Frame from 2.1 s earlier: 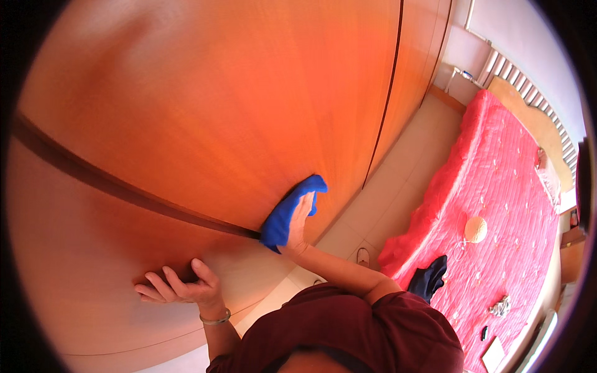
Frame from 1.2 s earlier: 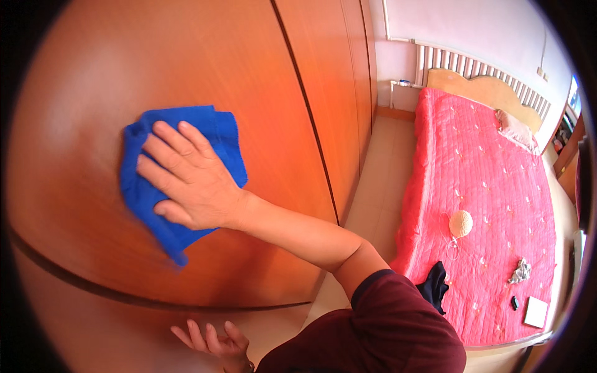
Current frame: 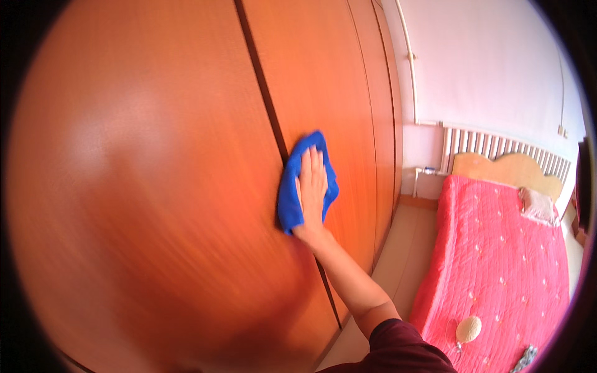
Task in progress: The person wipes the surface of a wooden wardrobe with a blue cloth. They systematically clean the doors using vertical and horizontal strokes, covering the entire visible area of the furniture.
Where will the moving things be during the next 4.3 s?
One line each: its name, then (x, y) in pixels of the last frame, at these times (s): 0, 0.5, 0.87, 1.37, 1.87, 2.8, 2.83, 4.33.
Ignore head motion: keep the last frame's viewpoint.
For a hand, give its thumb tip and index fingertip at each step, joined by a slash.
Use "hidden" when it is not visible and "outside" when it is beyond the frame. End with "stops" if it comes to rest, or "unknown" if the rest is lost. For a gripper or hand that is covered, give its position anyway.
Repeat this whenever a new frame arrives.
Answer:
blue cleaning cloth: (307, 182) (261, 13) (245, 27) (286, 18) (356, 64) (268, 77) (269, 74) (289, 41)
left hand: outside (214, 351)/(192, 350) (246, 315)/(225, 317) (264, 296)/(243, 297) (268, 278)/(252, 276) (270, 284)/(257, 280) stops
right hand: (289, 179)/(305, 152) outside (216, 15)/outside (271, 7)/outside (352, 49)/(357, 42) (242, 100)/(241, 53) (242, 91)/(243, 46) (264, 34)/(273, 14)

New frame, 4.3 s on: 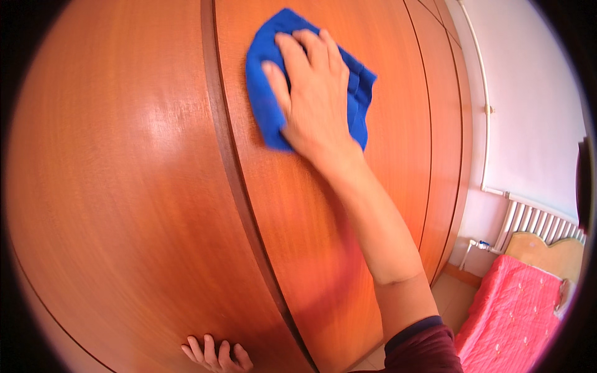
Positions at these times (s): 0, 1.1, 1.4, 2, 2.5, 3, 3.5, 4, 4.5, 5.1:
blue cleaning cloth: (306, 84) (303, 105) (305, 88) (314, 309) (315, 319) (293, 172) (356, 237) (371, 309) (359, 190) (377, 156)
left hand: (236, 344)/(224, 340) (241, 345)/(228, 341) (237, 344)/(226, 339) (234, 352)/(223, 348) (227, 363)/(217, 357) (241, 357)/(228, 354) (243, 352)/(229, 349) (242, 344)/(227, 342) (243, 347)/(231, 344) (241, 345)/(230, 348)
right hand: (269, 73)/(284, 43) (268, 94)/(280, 51) (267, 27)/outside (288, 324)/(294, 308) (293, 330)/(298, 316) (253, 182)/(265, 127) (333, 240)/(354, 208) (388, 294)/(388, 294) (334, 178)/(359, 147) (359, 138)/(376, 111)

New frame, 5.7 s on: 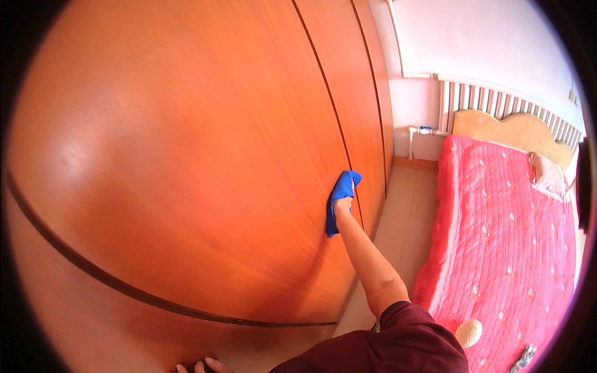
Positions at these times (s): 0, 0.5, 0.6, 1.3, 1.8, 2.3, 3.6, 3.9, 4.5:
blue cleaning cloth: (341, 199) (143, 170) (120, 145) (292, 68) (347, 187) (348, 228) (322, 229) (348, 227) (345, 251)
left hand: (204, 359)/(200, 367) (207, 357)/(201, 363) (208, 356)/(202, 362) (206, 348)/(198, 358) (204, 346)/(196, 356) (204, 355)/(196, 365) (203, 361)/(193, 367) (199, 364)/outside (202, 363)/(190, 367)
right hand: (347, 176)/(352, 174) (125, 214)/(95, 159) (92, 190)/(64, 136) (271, 4)/outside (351, 162)/(357, 155) (358, 208)/(358, 214) (309, 230)/(318, 206) (358, 205)/(358, 205) (354, 230)/(353, 237)

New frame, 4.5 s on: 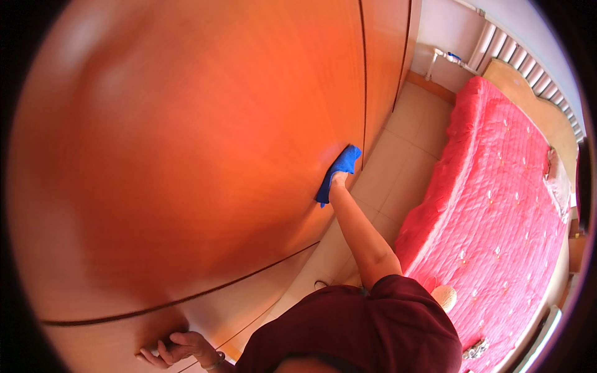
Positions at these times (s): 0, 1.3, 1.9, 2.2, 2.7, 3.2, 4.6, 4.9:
blue cleaning cloth: (338, 173) (243, 261) (308, 226) (310, 204) (243, 240) (147, 263) (297, 215) (288, 205)
left hand: (168, 337)/(157, 342) (167, 360)/(158, 369) (160, 349)/(150, 356) stops
right hand: (352, 150)/(349, 156) (224, 270)/(231, 241) (315, 210)/(321, 208) (321, 189)/(325, 181) (220, 248)/(223, 226) (139, 289)/(107, 267) (285, 212)/(293, 192) (277, 210)/(279, 190)

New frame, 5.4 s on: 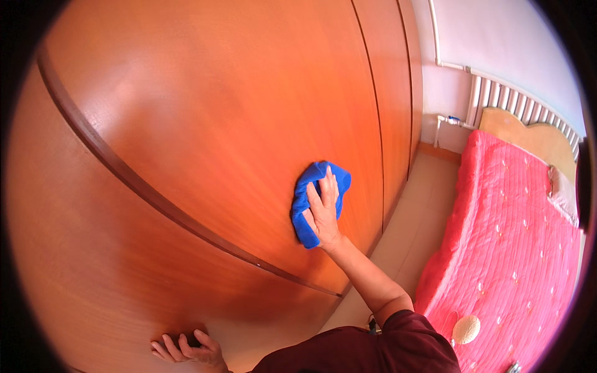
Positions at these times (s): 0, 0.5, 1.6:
blue cleaning cloth: (318, 200) (166, 120) (271, 269)
left hand: (192, 334)/(180, 336) (196, 335)/(183, 337) (206, 342)/(189, 341)
right hand: (298, 210)/(303, 184) (119, 132)/(107, 64) (258, 276)/(253, 249)

